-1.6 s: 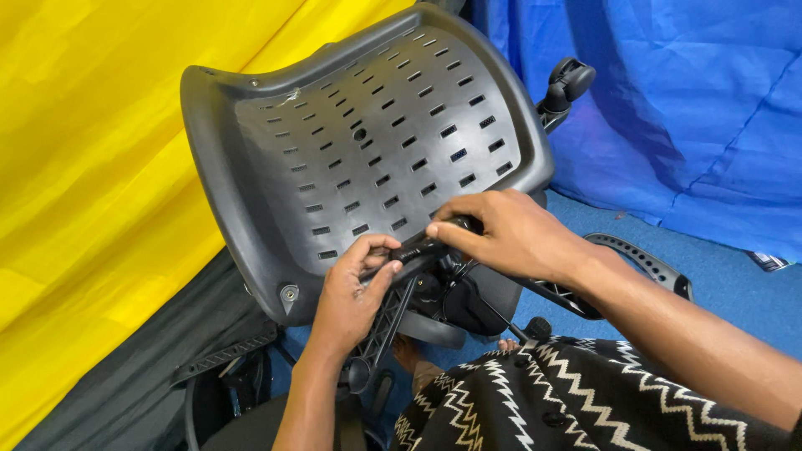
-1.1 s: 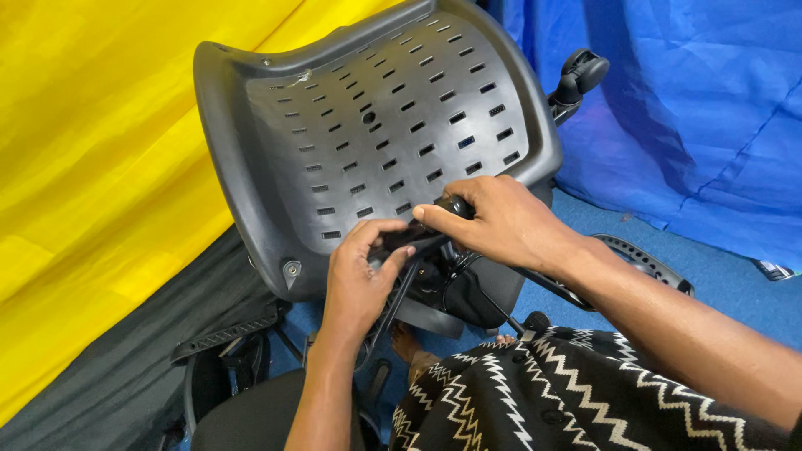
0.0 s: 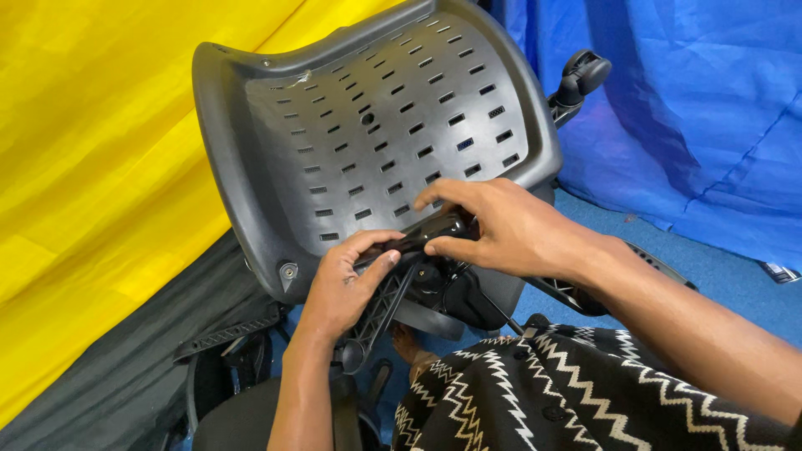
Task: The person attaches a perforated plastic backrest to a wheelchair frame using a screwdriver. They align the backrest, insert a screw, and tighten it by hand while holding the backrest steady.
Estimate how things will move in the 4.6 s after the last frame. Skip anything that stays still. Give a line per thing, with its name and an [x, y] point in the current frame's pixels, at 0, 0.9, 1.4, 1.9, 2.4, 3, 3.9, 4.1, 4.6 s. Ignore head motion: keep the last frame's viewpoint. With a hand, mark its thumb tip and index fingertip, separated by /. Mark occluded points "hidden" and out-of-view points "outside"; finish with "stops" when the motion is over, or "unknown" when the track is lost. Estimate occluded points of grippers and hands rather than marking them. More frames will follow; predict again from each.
left hand: [399, 256]/[401, 237] [405, 251]/[398, 231] [408, 256]/[401, 236] [411, 254]/[404, 232] [410, 257]/[402, 230] [405, 250]/[401, 222] [419, 258]/[401, 225] stops
right hand: [422, 248]/[416, 208] [425, 245]/[428, 204] [431, 246]/[438, 212] [428, 255]/[427, 209] [432, 233]/[449, 225] [434, 238]/[438, 202] [440, 224]/[472, 217] [443, 221]/[471, 221] [443, 213]/[456, 216]

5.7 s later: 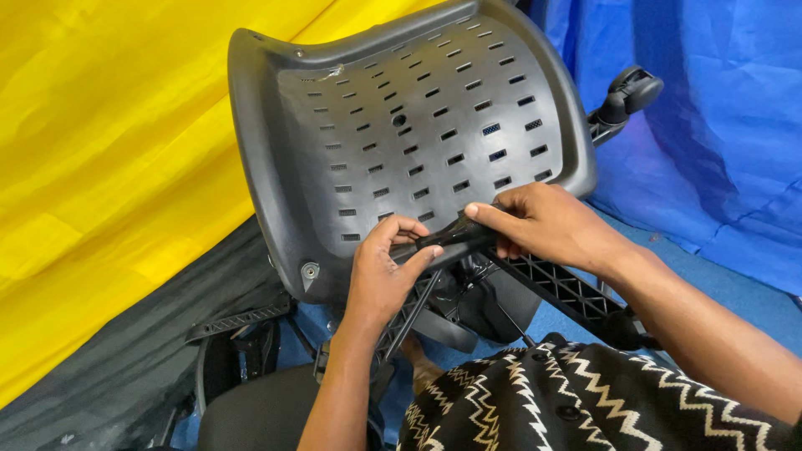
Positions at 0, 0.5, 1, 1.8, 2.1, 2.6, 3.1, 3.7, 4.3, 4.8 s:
black-handled screwdriver: [447, 233] [443, 232] [442, 220] [459, 223] [457, 210] [464, 211] [467, 215] [462, 228] [455, 207] [425, 200]
left hand: [439, 251]/[423, 234] [439, 250]/[421, 228] [440, 243]/[421, 219] [444, 242]/[437, 229] [437, 229]/[430, 214] [451, 233]/[447, 227] [477, 233]/[462, 215] [474, 247]/[459, 187] [456, 235]/[447, 199] [427, 221]/[415, 186]
right hand: [477, 217]/[506, 247] [467, 218]/[486, 242] [466, 209]/[471, 204] [477, 220]/[488, 221] [475, 208]/[486, 198] [488, 221]/[475, 184] [491, 224]/[489, 191] [461, 212]/[485, 209] [455, 228]/[459, 185] [439, 198]/[458, 190]

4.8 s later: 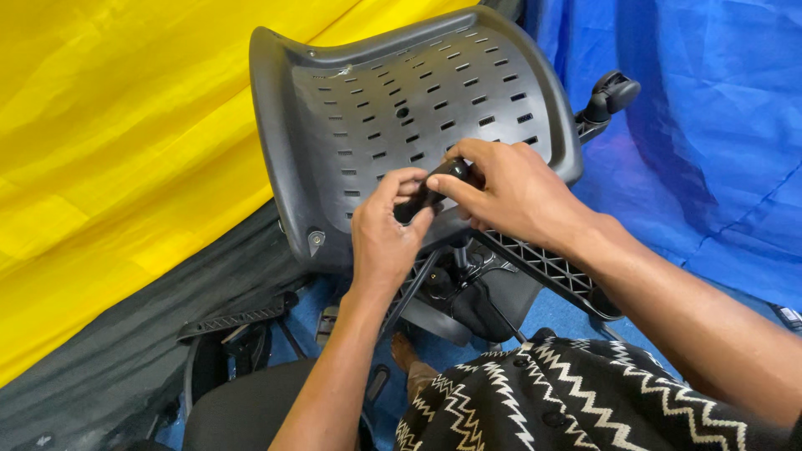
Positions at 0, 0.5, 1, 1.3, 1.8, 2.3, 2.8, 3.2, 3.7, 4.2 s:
black-handled screwdriver: [427, 190] [434, 197] [436, 205] [436, 201] [446, 198] [448, 200] [450, 213] [438, 200] [436, 189] [447, 188]
left hand: [429, 212]/[418, 179] [437, 219]/[423, 190] [439, 224]/[426, 199] [430, 218]/[428, 198] [431, 218]/[432, 204] [439, 218]/[439, 199] [437, 234]/[436, 206] [430, 231]/[427, 197] [416, 206]/[425, 191] [430, 203]/[435, 189]
right hand: [441, 185]/[458, 181] [457, 205]/[473, 197] [459, 201]/[485, 195] [461, 206]/[453, 178] [469, 207]/[467, 180] [468, 194]/[483, 189] [468, 189]/[492, 213] [463, 196]/[473, 191] [447, 192]/[441, 162] [471, 193]/[460, 160]

